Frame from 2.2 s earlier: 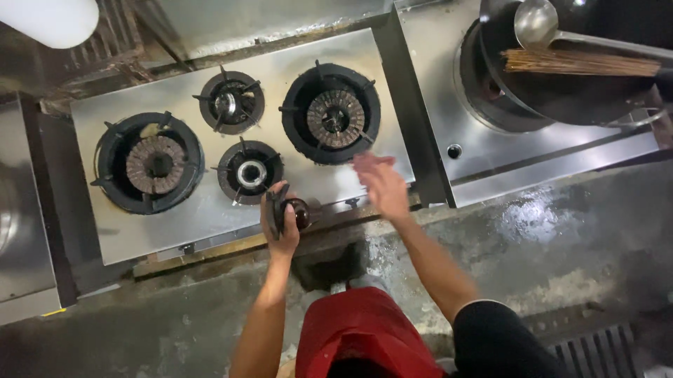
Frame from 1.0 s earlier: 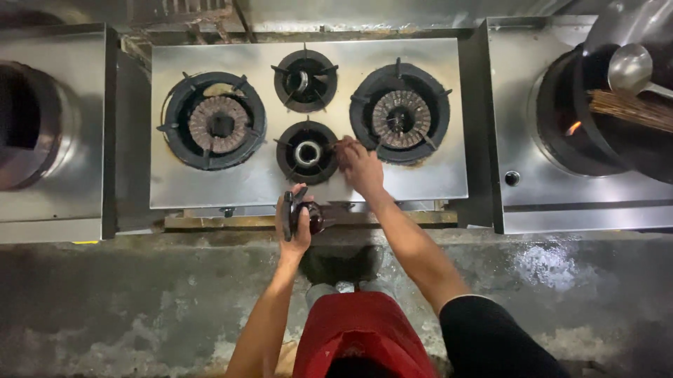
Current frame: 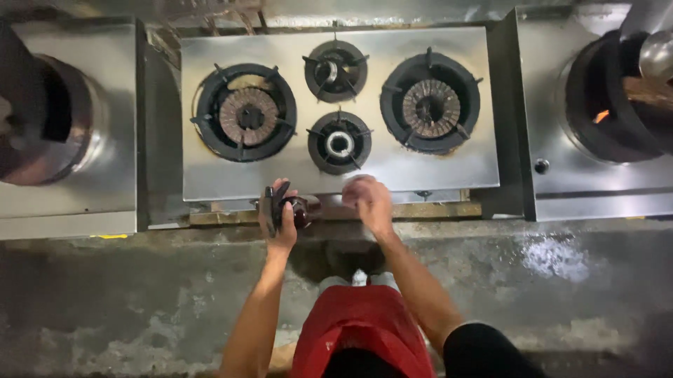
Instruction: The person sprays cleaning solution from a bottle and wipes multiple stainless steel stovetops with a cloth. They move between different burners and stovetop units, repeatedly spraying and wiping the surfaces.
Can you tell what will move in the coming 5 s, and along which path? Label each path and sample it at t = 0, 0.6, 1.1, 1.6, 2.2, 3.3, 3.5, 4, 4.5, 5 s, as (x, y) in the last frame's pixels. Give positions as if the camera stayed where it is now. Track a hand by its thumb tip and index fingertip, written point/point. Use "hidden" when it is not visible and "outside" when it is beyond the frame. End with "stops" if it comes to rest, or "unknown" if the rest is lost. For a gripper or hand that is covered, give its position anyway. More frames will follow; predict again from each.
dark spray bottle with black trigger: (291, 211) (311, 217) (389, 196) (410, 178) (410, 176) (417, 176) stops
maroon cleaning cloth: (355, 191) (347, 185) (415, 198) (417, 197) (433, 196) (463, 194) (433, 199) (455, 207) (473, 201) (466, 189)
left hand: (287, 202)/(282, 180) (308, 212)/(301, 189) (388, 184)/(394, 176) (413, 166)/(420, 151) (415, 166)/(423, 152) (422, 170)/(426, 151) stops
right hand: (350, 199)/(344, 185) (341, 200)/(342, 186) (413, 203)/(422, 198) (414, 195)/(422, 196) (428, 197)/(447, 195) (455, 191)/(462, 195) (439, 197)/(442, 203) (477, 212)/(472, 206) (481, 210)/(479, 197) (465, 190)/(469, 190)

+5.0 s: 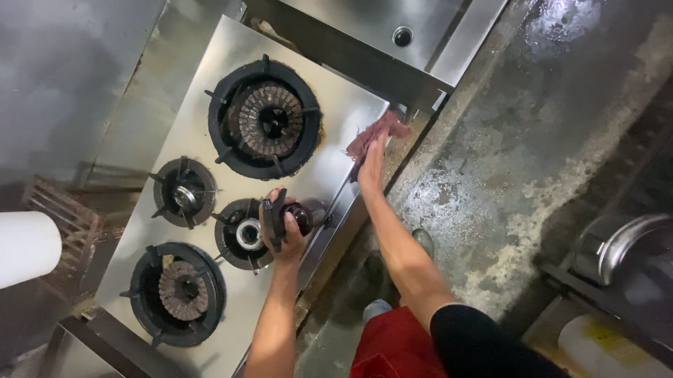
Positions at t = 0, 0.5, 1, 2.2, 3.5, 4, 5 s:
dark spray bottle with black trigger: (294, 217) (298, 219) (296, 220) (299, 218) (285, 259) (285, 249) (283, 249)
maroon cleaning cloth: (375, 134) (380, 137) (393, 117) (370, 157) (341, 205) (391, 109) (389, 131)
left hand: (289, 214)/(279, 190) (292, 213)/(281, 192) (290, 214)/(279, 193) (292, 211)/(282, 190) (281, 252)/(269, 233) (282, 247)/(277, 231) (282, 245)/(271, 225)
right hand: (374, 140)/(382, 129) (376, 145)/(377, 137) (385, 119)/(392, 109) (369, 156)/(364, 146) (327, 214)/(343, 193) (390, 114)/(397, 90) (377, 153)/(377, 140)

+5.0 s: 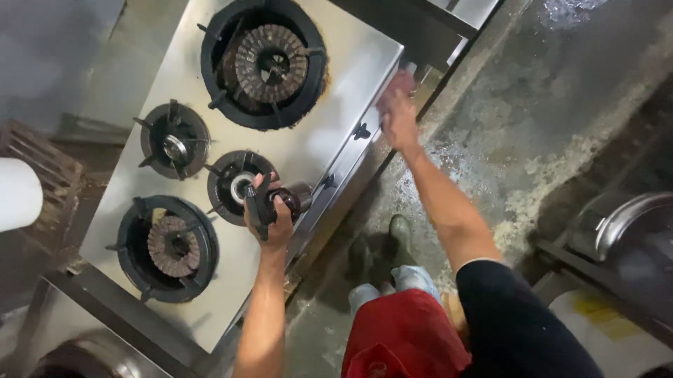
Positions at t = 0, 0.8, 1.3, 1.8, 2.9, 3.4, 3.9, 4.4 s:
dark spray bottle with black trigger: (280, 204) (275, 212) (272, 216) (272, 214) (234, 260) (217, 278) (201, 317) (192, 328)
maroon cleaning cloth: (396, 92) (345, 144) (344, 162) (342, 163) (298, 203) (296, 211) (300, 224) (300, 226)
left hand: (279, 200)/(267, 178) (277, 200)/(262, 180) (278, 202)/(262, 186) (278, 201)/(263, 186) (233, 249)/(225, 238) (219, 265)/(209, 253) (203, 308)/(188, 292) (195, 317)/(178, 305)
right hand: (382, 116)/(383, 102) (334, 166)/(345, 141) (343, 165)/(360, 146) (342, 162)/(350, 147) (292, 215)/(285, 210) (285, 214)/(305, 192) (290, 227)/(310, 213) (286, 219)/(309, 206)

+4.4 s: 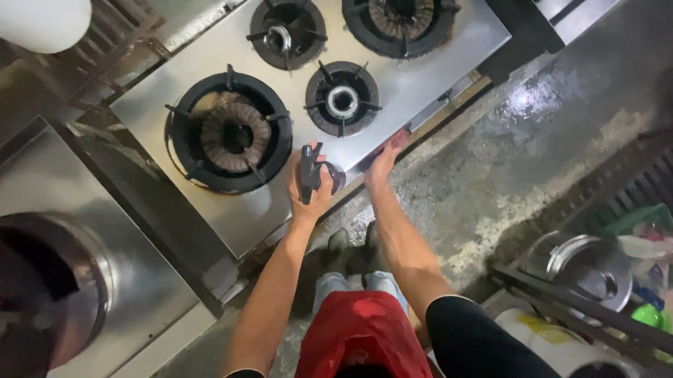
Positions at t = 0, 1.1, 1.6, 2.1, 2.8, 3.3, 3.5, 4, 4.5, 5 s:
dark spray bottle with black trigger: (320, 176) (327, 183) (367, 166) (388, 157) (413, 146) (363, 194) (329, 225) (237, 281) (202, 309) (210, 297)
maroon cleaning cloth: (390, 145) (354, 175) (415, 123) (421, 119) (488, 71) (433, 113) (396, 145) (312, 217) (271, 272) (305, 173)
left hand: (325, 167)/(319, 147) (331, 174)/(322, 154) (367, 160)/(357, 141) (389, 152)/(375, 134) (415, 140)/(400, 123) (362, 189)/(347, 175) (327, 219)/(311, 204) (234, 276)/(216, 259) (199, 304)/(180, 289) (208, 287)/(185, 272)
right hand: (390, 130)/(399, 132) (356, 181)/(355, 170) (412, 134)/(406, 124) (430, 127)/(421, 114) (485, 78)/(482, 66) (423, 123)/(434, 105) (386, 157)/(395, 138) (310, 223)/(320, 204) (274, 263)/(266, 255) (303, 173)/(300, 159)

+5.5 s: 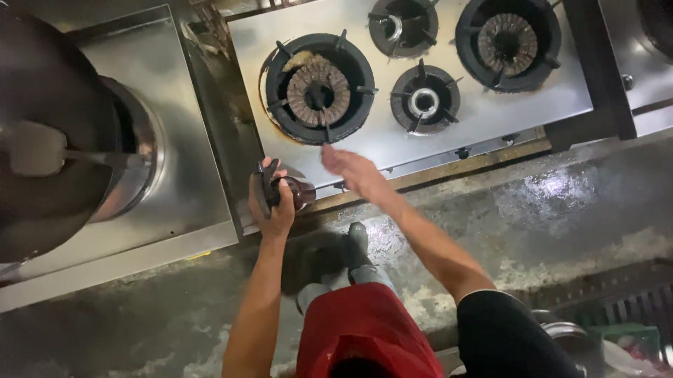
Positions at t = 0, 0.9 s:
dark spray bottle with black trigger: (285, 191) (233, 212)
maroon cleaning cloth: (333, 160) (263, 150)
left hand: (281, 181)/(270, 161) (230, 205)/(217, 184)
right hand: (339, 183)/(335, 164) (270, 175)/(258, 163)

